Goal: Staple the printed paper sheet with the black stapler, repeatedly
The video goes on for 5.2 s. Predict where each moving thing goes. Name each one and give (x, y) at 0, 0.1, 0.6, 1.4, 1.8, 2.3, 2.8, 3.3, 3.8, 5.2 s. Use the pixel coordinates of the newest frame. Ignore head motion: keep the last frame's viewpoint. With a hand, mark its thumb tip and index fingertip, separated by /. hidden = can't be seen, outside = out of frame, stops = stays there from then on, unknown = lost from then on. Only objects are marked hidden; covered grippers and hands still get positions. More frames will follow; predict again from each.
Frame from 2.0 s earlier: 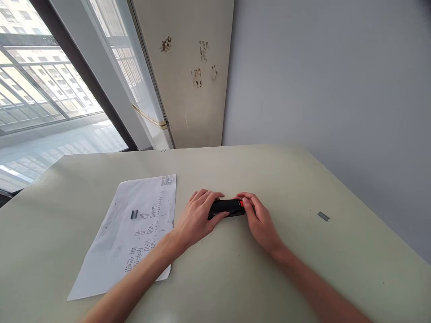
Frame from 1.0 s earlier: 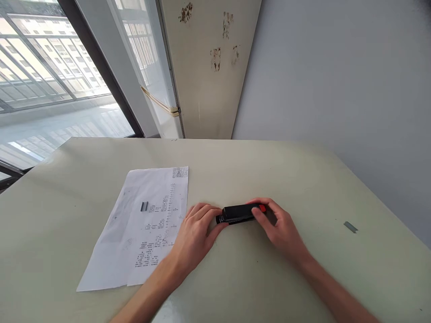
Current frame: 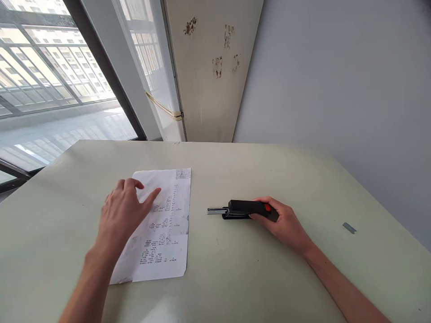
black stapler with red button: (249, 210) (249, 210) (249, 210) (249, 210) (249, 210) (249, 210) (249, 209) (249, 210) (252, 216) (243, 236)
small strip of staples: (151, 201) (151, 200) (152, 197) (198, 204) (203, 205) (212, 210) (213, 209) (215, 211) hidden hidden
left hand: (162, 188)/(146, 189) (157, 190)/(140, 194) (152, 198)/(149, 201) (198, 205)/(202, 204) (203, 206)/(208, 204) (211, 211)/(213, 210) (213, 212)/(214, 210) (214, 213)/(216, 209) (219, 235)/(218, 234) (218, 242)/(214, 220)
right hand: (252, 214)/(252, 206) (252, 213)/(252, 205) (252, 214)/(251, 205) (251, 214)/(250, 205) (252, 214)/(250, 205) (252, 213)/(251, 206) (252, 214)/(252, 206) (252, 214)/(252, 206) (253, 219)/(251, 209) (245, 242)/(244, 232)

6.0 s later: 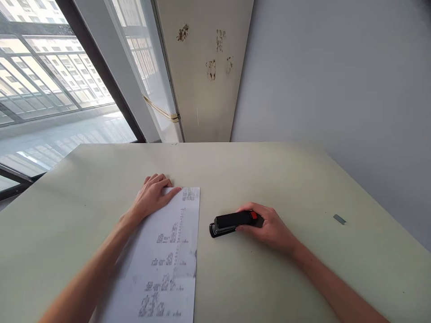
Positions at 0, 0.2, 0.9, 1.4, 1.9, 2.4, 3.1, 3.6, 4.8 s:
black stapler with red button: (235, 222) (235, 222) (242, 212) (243, 209) (243, 211) (244, 215) (233, 216) (233, 216) (232, 219)
printed white paper sheet: (160, 253) (164, 266) (184, 281) (190, 282) (193, 279) (191, 282) (188, 285) stops
left hand: (179, 188)/(170, 193) (183, 200)/(173, 206) (196, 212)/(184, 222) (197, 212)/(187, 223) (200, 210)/(189, 221) (199, 210)/(189, 221) (200, 212)/(191, 223) stops
right hand: (237, 226)/(237, 219) (237, 227)/(237, 218) (240, 216)/(242, 210) (242, 213)/(245, 206) (241, 215)/(244, 208) (244, 217)/(244, 209) (219, 189)/(217, 194) (215, 193)/(214, 193) (214, 199)/(215, 194)

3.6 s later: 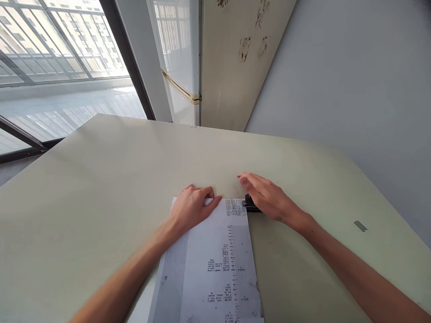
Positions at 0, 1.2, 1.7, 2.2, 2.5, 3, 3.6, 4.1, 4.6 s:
printed white paper sheet: (208, 264) (211, 264) (211, 265) (212, 265) (211, 264) (213, 267) (198, 264) stops
left hand: (221, 196)/(209, 206) (221, 196)/(210, 206) (221, 197)/(210, 207) (221, 197)/(211, 206) (221, 196)/(210, 206) (220, 196)/(211, 205) (215, 198)/(204, 204) (213, 198)/(200, 208) (213, 196)/(199, 206)
right hand: (242, 178)/(235, 180) (237, 184)/(235, 181) (237, 185)/(235, 181) (237, 185)/(234, 182) (238, 186)/(233, 181) (237, 185)/(231, 176) (268, 180)/(256, 190) (273, 185)/(260, 196) (258, 221)/(256, 229)

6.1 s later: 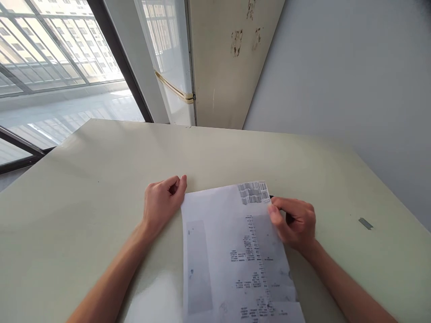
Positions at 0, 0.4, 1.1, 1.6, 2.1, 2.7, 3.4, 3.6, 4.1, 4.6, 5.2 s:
black stapler with red button: (272, 197) (272, 197) (272, 197) (272, 197) (272, 197) (255, 198) (238, 196) (238, 196) (237, 197) (232, 203) (228, 207)
printed white paper sheet: (235, 251) (257, 231) (317, 228) (323, 221) (316, 215) (317, 218) stops
left hand: (183, 180)/(171, 198) (186, 181)/(174, 198) (192, 184)/(179, 200) (193, 184)/(179, 199) (196, 186)/(182, 200) (197, 187)/(184, 201) (185, 173)/(183, 187) (155, 163)/(160, 177) (192, 173)/(196, 181) (183, 170)/(201, 176) (192, 179)/(205, 179)
right hand: (271, 205)/(285, 225) (293, 178)/(296, 194) (291, 176)/(292, 167) (295, 176)/(296, 168) (282, 177)/(287, 164) (258, 207)/(253, 195) (259, 191)/(244, 185) (258, 193)/(243, 188) (247, 206)/(243, 194) (241, 206)/(237, 206) (241, 204)/(232, 218)

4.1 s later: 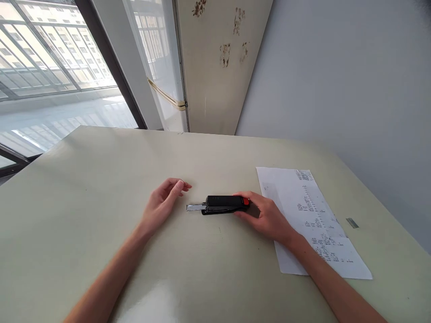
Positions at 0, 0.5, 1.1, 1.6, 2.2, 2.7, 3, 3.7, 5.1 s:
black stapler with red button: (226, 204) (221, 212) (219, 217) (237, 192) (229, 199) (226, 198) (209, 181) (182, 161) (182, 161)
small strip of staples: hidden hidden hidden hidden hidden hidden hidden (189, 206) (291, 186)
left hand: (182, 181)/(187, 188) (174, 178)/(191, 183) (183, 186)/(195, 187) (189, 188)/(196, 186) (208, 202)/(213, 194) (205, 202)/(211, 193) (182, 187)/(188, 186) (169, 185)/(187, 181) (184, 185)/(190, 186)
right hand: (236, 211)/(233, 199) (230, 212)/(227, 212) (229, 210)/(222, 224) (241, 197)/(245, 194) (234, 204)/(236, 199) (231, 204)/(233, 197) (212, 186)/(215, 180) (192, 197)/(194, 190) (251, 216)/(252, 226)

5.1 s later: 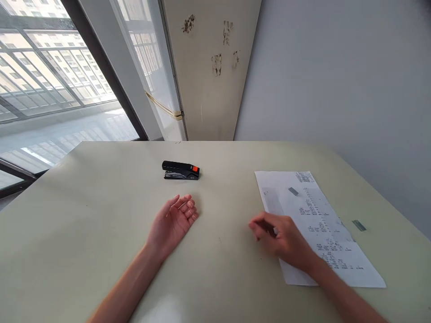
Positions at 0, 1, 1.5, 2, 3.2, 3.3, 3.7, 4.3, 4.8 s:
printed white paper sheet: (308, 224) (308, 224) (308, 224) (308, 224) (308, 224) (308, 224) (308, 224) (310, 227) (276, 238)
small strip of staples: (294, 191) (294, 191) (294, 191) (294, 191) (294, 191) (294, 191) (294, 191) (294, 191) (263, 200)
left hand: (182, 197)/(188, 197) (189, 198)/(192, 199) (190, 199)/(194, 201) (190, 199)/(195, 201) (190, 200)/(195, 202) (190, 199)/(195, 202) (191, 200)/(195, 202) (191, 200)/(195, 202) (220, 232)/(223, 220)
right hand: (251, 225)/(254, 235) (238, 233)/(244, 245) (238, 234)/(244, 245) (237, 233)/(243, 245) (237, 233)/(244, 245) (237, 233)/(244, 245) (237, 234)/(242, 246) (262, 205)/(264, 216) (238, 242)/(237, 247)

